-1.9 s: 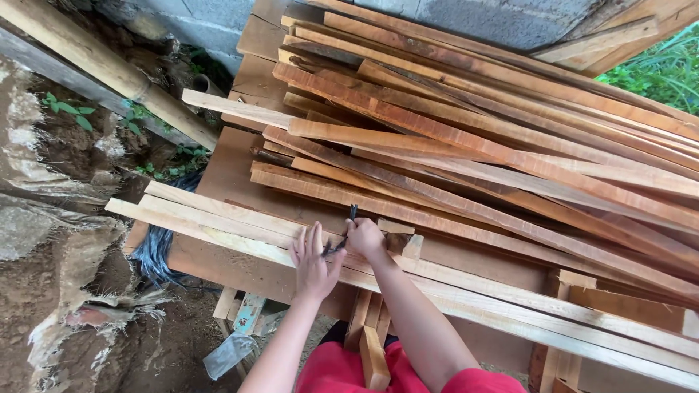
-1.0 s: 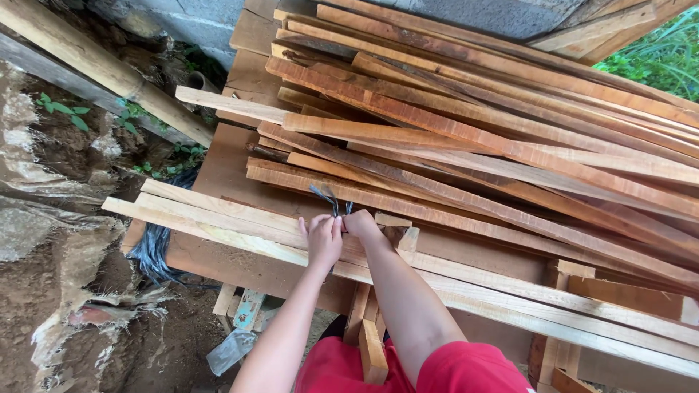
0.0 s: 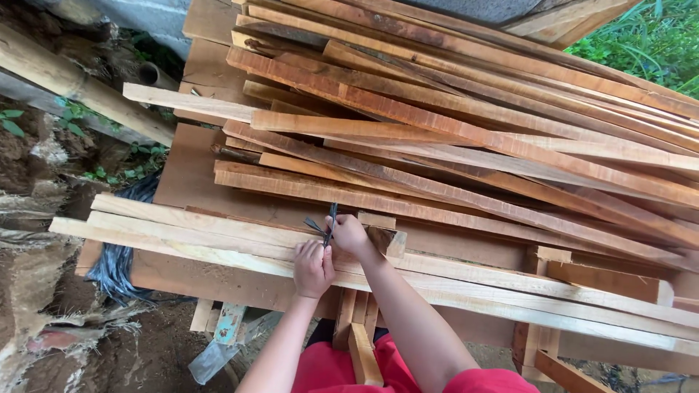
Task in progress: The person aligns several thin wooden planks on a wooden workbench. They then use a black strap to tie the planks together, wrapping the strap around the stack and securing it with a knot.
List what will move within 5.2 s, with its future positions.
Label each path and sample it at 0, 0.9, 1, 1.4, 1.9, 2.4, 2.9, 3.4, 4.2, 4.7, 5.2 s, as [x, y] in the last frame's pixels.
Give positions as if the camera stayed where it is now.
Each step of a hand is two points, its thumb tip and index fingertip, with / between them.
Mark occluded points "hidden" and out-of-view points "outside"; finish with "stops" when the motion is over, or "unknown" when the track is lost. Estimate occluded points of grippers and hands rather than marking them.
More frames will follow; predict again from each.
left hand: [329, 244]/[327, 257] [332, 244]/[330, 257] [332, 244]/[330, 258] [323, 225]/[327, 236] [329, 210]/[330, 218] [315, 234]/[324, 236] [312, 236]/[314, 236] [321, 232]/[319, 233] [325, 232]/[324, 231] [328, 234]/[326, 226] [336, 228]/[330, 222]
right hand: [328, 220]/[328, 231] [330, 229]/[332, 240] [332, 232]/[332, 240] [331, 219]/[326, 224] [320, 219]/[324, 228] [328, 227]/[323, 237] [327, 226]/[324, 232] [328, 234]/[327, 227] [329, 243]/[334, 238] [336, 233]/[336, 231] [337, 232]/[336, 230]

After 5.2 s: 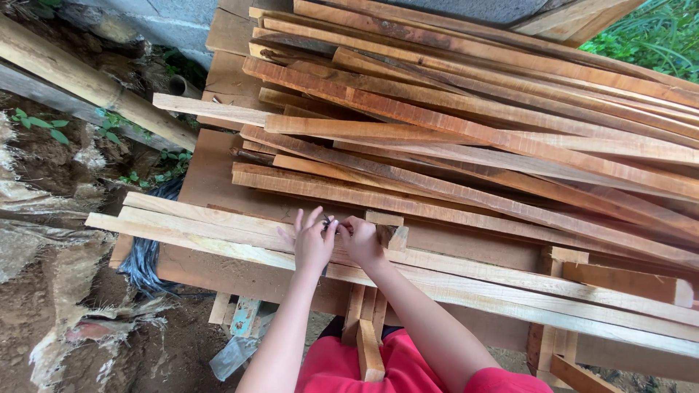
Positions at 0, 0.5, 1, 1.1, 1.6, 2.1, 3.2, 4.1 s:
left hand: [337, 224]/[333, 218] [330, 233]/[329, 222] [332, 215]/[328, 220] [328, 211]/[326, 215] [325, 207]/[326, 211] [331, 204]/[332, 211] [333, 225]/[331, 228] [332, 228]/[330, 229]
right hand: [340, 229]/[339, 226] [339, 229]/[340, 226] [335, 230]/[341, 232] [335, 237]/[339, 239] [333, 246]/[339, 249] [331, 218]/[333, 217] [331, 203]/[324, 210] [333, 198]/[326, 206]

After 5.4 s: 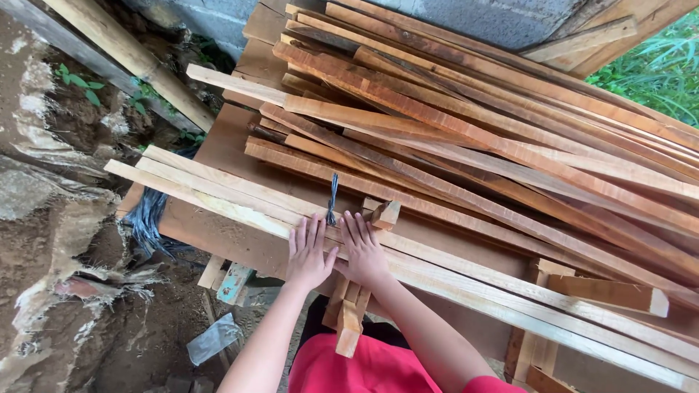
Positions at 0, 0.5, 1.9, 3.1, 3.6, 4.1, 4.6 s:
bundle of pale wooden planks: [406, 263] [397, 259] [396, 254] [396, 254] [391, 268] [406, 280] [419, 280]
black plastic strap: hidden hidden [154, 220] [371, 247] [429, 278] [487, 285] [488, 281]
left hand: [336, 249]/[323, 220] [332, 247]/[318, 219] [151, 213]/[149, 216] [351, 260]/[351, 256] [398, 275]/[397, 256] [424, 313]/[439, 263] [424, 311]/[452, 267]
right hand: [334, 265]/[343, 220] [333, 266]/[338, 219] [151, 213]/[155, 211] [369, 251]/[373, 255] [424, 279]/[417, 282] [483, 287]/[482, 286] [486, 283]/[485, 281]

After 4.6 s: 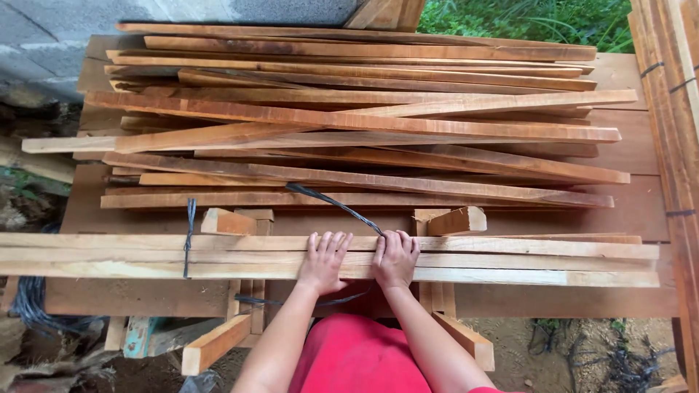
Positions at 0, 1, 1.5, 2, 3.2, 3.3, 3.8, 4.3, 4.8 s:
bundle of pale wooden planks: [317, 258] [305, 265] [308, 263] stops
black plastic strap: [382, 235] [359, 256] [363, 263] [341, 307] [367, 293] [367, 293] [379, 293] [378, 250] [380, 249]
left hand: [344, 284]/[350, 234] [350, 246]/[350, 238] [365, 279]/[364, 279] [335, 251]/[335, 261] [378, 240]/[369, 240] [381, 226]/[376, 230] [373, 232]/[376, 239] [372, 243]/[374, 244] [372, 246]/[374, 245]
right hand: [380, 238]/[381, 236] [361, 265]/[363, 264] [364, 251]/[357, 244] [353, 315]/[353, 324] [355, 303]/[365, 306] [363, 295]/[362, 303] [382, 295]/[375, 305] [388, 249]/[377, 260] [379, 244]/[376, 258]

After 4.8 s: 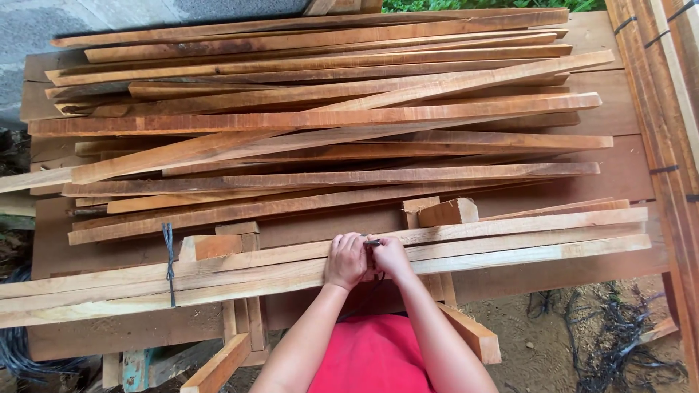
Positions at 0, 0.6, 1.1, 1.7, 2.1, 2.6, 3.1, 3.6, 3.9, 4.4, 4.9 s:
black plastic strap: [372, 245] [370, 241] [368, 240] [366, 233] [373, 228] stops
left hand: [364, 244]/[365, 242] [368, 248]/[370, 244] [369, 250]/[370, 247] [372, 252]/[370, 250] [357, 227]/[364, 232] [361, 207]/[370, 210] [362, 240]/[369, 219] [364, 226]/[366, 230] [374, 223]/[370, 226] [363, 205]/[348, 206] [367, 220]/[367, 225]
right hand: [371, 239]/[370, 253] [365, 180]/[362, 189] [390, 219]/[384, 200] [366, 230]/[367, 226] [372, 228]/[372, 228] [369, 238]/[367, 235] [369, 234]/[365, 234] [376, 230]/[368, 228] [372, 231]/[368, 235] [371, 225]/[366, 232] [374, 223]/[370, 228]

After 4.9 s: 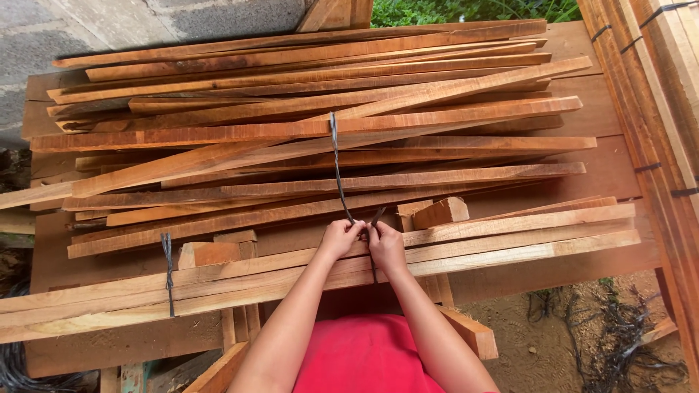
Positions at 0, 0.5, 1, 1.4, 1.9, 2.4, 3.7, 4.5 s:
right hand: [368, 227]/[364, 232] [363, 243]/[366, 232] [368, 242]/[366, 241] [368, 248]/[363, 244] [360, 239]/[357, 223] [366, 230]/[362, 241] [360, 257]/[365, 258] [361, 258]/[362, 258]

